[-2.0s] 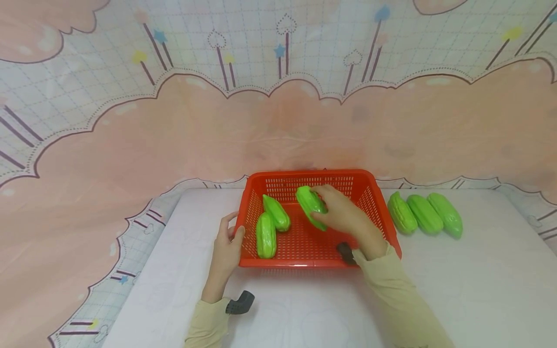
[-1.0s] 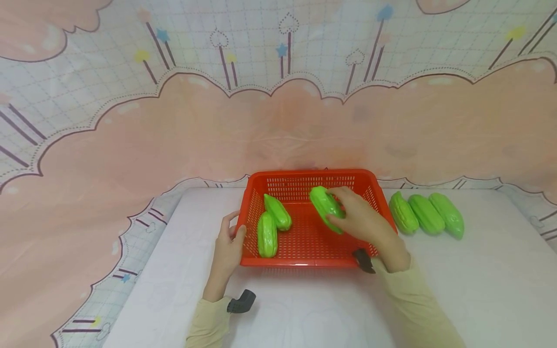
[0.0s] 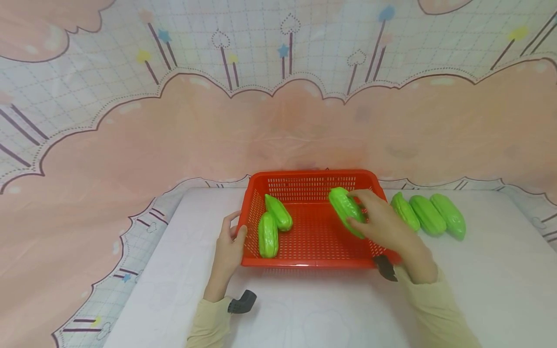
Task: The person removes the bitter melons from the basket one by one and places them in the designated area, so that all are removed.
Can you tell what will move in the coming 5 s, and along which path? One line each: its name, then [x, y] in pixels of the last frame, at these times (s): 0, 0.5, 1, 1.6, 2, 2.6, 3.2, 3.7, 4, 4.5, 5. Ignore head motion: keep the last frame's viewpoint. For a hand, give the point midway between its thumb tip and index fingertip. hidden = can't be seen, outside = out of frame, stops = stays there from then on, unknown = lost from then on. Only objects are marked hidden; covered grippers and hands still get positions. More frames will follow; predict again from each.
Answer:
green bitter melon: [347, 212] [357, 211] [368, 212] [380, 214] [388, 215] [399, 218] [409, 224] [416, 229] [420, 234] [424, 242] [425, 248]
right hand: [342, 208] [352, 208] [363, 209] [375, 210] [383, 212] [393, 214] [402, 218] [408, 225] [413, 229] [417, 235] [419, 240]

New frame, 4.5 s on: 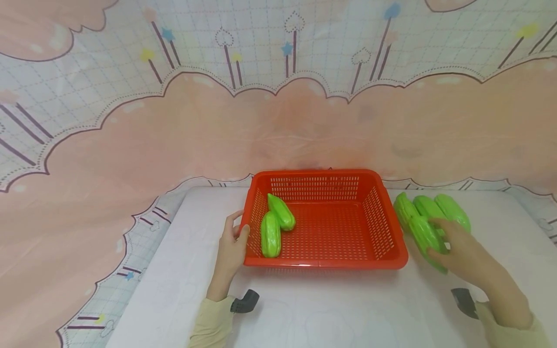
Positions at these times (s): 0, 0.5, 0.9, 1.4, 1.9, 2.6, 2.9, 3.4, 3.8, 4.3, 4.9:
green bitter melon: [428, 243] [429, 249] [429, 252] [424, 258] stops
right hand: [421, 236] [423, 241] [422, 244] [419, 250] [419, 251] [420, 247] [419, 243] [415, 234] [408, 226] [399, 217] [383, 212]

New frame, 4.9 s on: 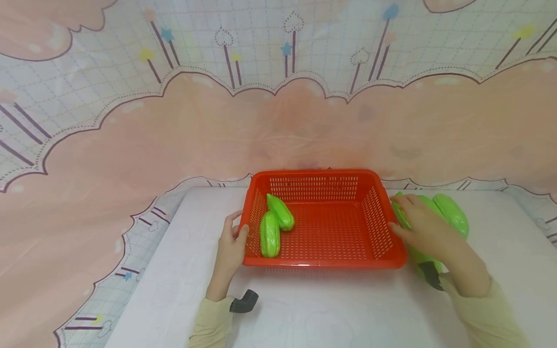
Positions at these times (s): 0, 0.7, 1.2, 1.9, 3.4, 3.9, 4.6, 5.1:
right hand: [382, 212] [369, 205] [357, 203] [343, 203] [320, 203] [315, 206] [307, 206] [298, 207]

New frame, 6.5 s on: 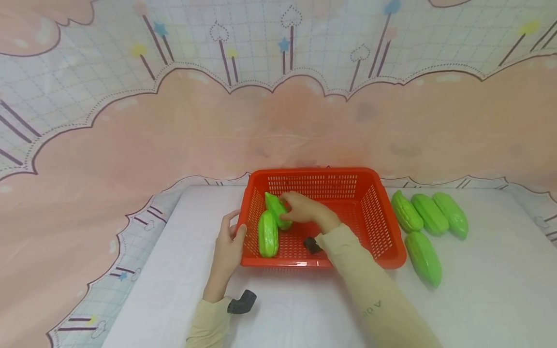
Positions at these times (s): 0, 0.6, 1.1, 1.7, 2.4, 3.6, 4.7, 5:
green bitter melon: [278, 211] [278, 210] [278, 210] [279, 209] [280, 205] [289, 201] [304, 199] [309, 199]
right hand: [273, 209] [270, 210] [273, 210] [275, 208] [276, 204] [285, 203] [302, 202] [307, 202]

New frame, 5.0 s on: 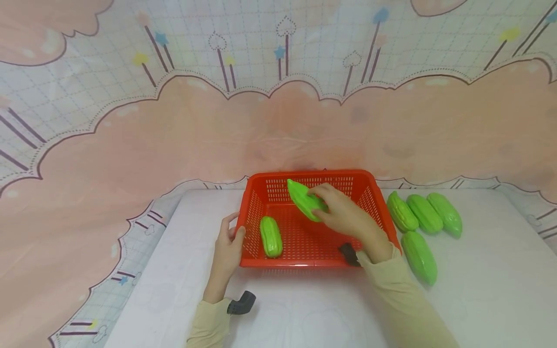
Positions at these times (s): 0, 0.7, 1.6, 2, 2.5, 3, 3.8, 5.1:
green bitter melon: [306, 200] [319, 201] [339, 202] [350, 203] [362, 203] [375, 203] [393, 206] [422, 221]
right hand: [304, 203] [316, 204] [337, 206] [349, 206] [360, 207] [374, 207] [392, 211] [421, 225]

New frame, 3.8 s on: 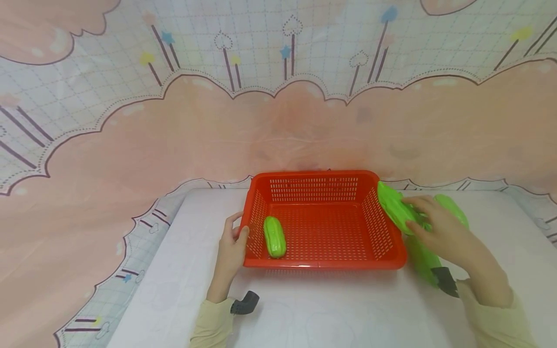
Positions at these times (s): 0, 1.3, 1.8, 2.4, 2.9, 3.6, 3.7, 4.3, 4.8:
green bitter melon: [399, 208] [428, 223] [438, 232] [445, 242] [447, 248] [447, 254] stops
right hand: [398, 212] [427, 227] [438, 234] [444, 242] [447, 246] [449, 251] [449, 251] [450, 254] [450, 247]

